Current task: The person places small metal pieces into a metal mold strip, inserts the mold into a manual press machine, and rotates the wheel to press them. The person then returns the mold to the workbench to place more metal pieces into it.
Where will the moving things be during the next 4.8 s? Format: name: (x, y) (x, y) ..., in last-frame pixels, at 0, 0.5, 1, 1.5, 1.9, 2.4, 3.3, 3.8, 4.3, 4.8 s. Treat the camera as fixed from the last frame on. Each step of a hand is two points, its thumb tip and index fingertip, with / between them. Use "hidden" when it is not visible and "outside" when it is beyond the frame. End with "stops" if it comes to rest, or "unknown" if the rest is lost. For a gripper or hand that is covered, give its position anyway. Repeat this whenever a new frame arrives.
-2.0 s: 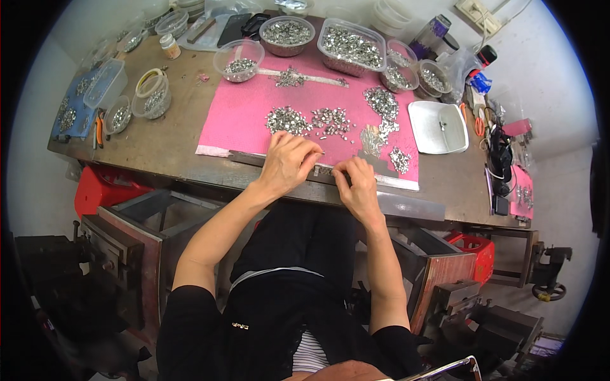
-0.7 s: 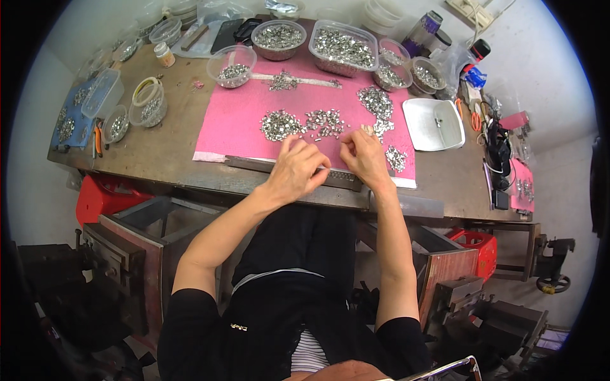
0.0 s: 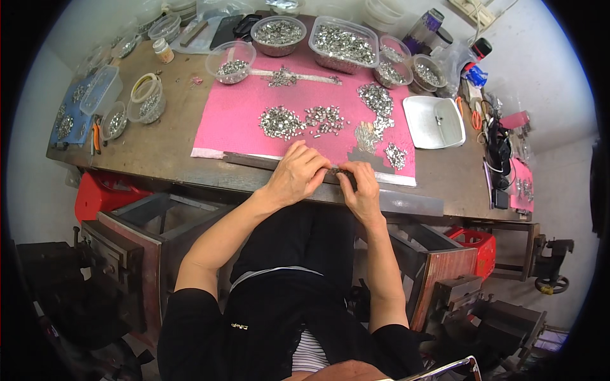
left hand: (323, 171)/(326, 165) (335, 147)/(331, 121) (314, 146)/(315, 143) (324, 150)/(320, 146) (324, 150)/(321, 146) (335, 174)/(332, 168) (332, 145)/(332, 141) (345, 175)/(344, 168) (272, 164)/(269, 151) (260, 187)/(260, 158)
right hand: (340, 174)/(343, 167) (342, 145)/(340, 126) (349, 151)/(344, 145) (340, 148)/(342, 144) (339, 146)/(342, 143) (346, 170)/(348, 168) (349, 131)/(354, 130) (351, 175)/(354, 172) (350, 173)/(354, 167) (385, 176)/(383, 171)

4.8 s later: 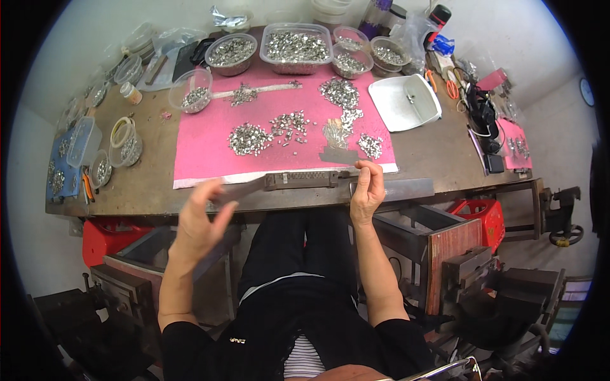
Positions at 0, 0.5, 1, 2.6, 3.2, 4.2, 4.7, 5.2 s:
metal mold strip: (298, 179) (313, 177) (316, 181) (317, 184) (316, 183) (300, 185) stops
left hand: (238, 206)/(229, 180) (309, 186)/(312, 167) (310, 188)/(311, 175) (313, 190)/(312, 171) (312, 189)/(311, 166) (290, 88)/(290, 84) (293, 89)/(289, 89) (296, 162)/(295, 160)
right hand: (362, 168)/(359, 163) (345, 182)/(343, 173) (364, 117)/(364, 116) (325, 155)/(324, 151) (331, 178)/(331, 175) (312, 89)/(310, 85) (309, 96)/(314, 96) (325, 163)/(326, 157)

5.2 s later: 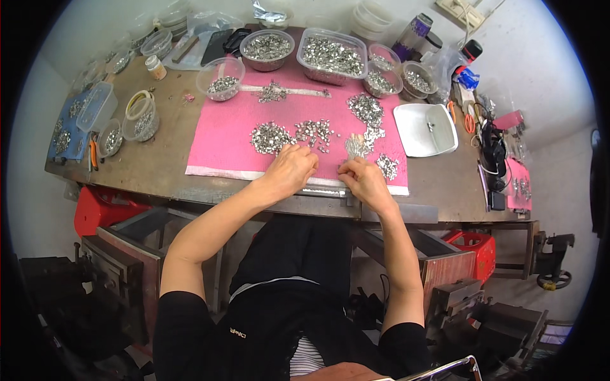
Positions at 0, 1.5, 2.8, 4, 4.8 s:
left hand: (313, 171)/(312, 168) (329, 194)/(329, 188) (310, 90)/(309, 88) (327, 170)/(327, 167) (325, 183)/(325, 179)
right hand: (341, 176)/(343, 171) (356, 188)/(354, 184) (364, 174)/(365, 170) (355, 157)/(354, 153) (346, 153)/(345, 148)

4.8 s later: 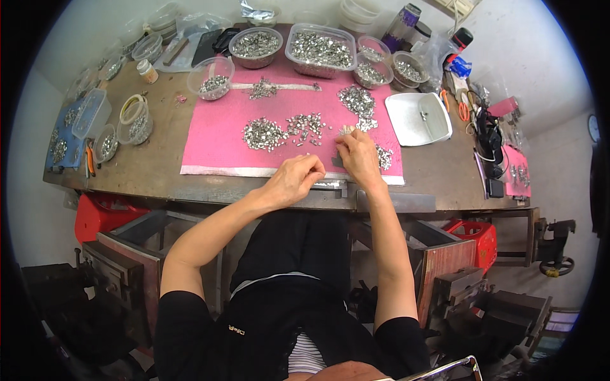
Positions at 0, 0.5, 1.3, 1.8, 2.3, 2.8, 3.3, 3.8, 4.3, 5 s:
metal mold strip: (319, 187) (319, 187) (321, 186) (322, 186) (324, 187) (303, 185) (309, 183) (330, 186) stops
left hand: (320, 175)/(319, 171) (322, 182)/(322, 176) (324, 189)/(324, 177) (322, 190)/(326, 175) (323, 190)/(326, 178) (328, 140)/(333, 136) (337, 136)/(337, 132) (339, 132)/(336, 129) (317, 178)/(315, 176) (324, 180)/(323, 178)
right hand: (340, 145)/(339, 140) (339, 146)/(342, 144) (339, 179)/(342, 178) (338, 183)/(341, 180) (337, 184)/(339, 180) (334, 185)/(335, 182) (341, 183)/(341, 178) (354, 162)/(356, 158) (342, 152)/(346, 150) (350, 155)/(352, 155)

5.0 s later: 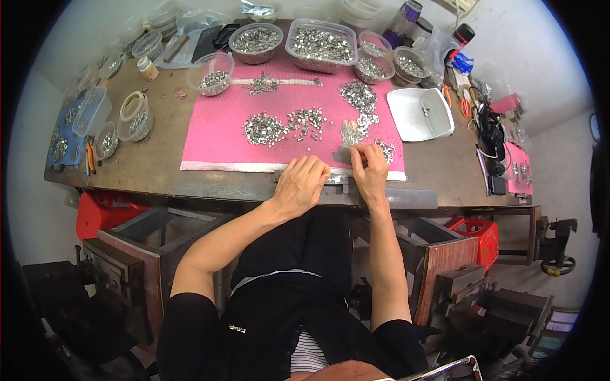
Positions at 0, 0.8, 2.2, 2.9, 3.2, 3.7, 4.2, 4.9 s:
right hand: (351, 151)/(353, 151) (346, 119)/(345, 115) (348, 134)/(347, 132) (346, 133)/(346, 130) (352, 136)/(349, 132) (342, 133)/(343, 129) (344, 133)/(345, 131) (357, 150)/(355, 146)

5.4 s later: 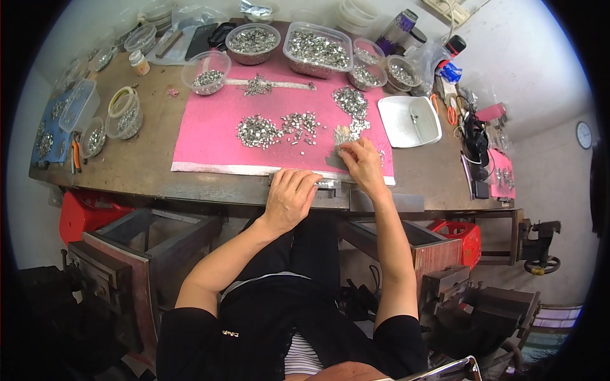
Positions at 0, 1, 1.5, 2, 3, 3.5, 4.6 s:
metal mold strip: (323, 186) (321, 181) (316, 184) (303, 183) (303, 183) (303, 183) (286, 181)
right hand: (342, 155)/(341, 148) (329, 181)/(332, 179) (324, 184)/(326, 180) (311, 130)/(309, 123) (314, 151)/(314, 148) (325, 158)/(323, 154) (304, 181)/(305, 177)

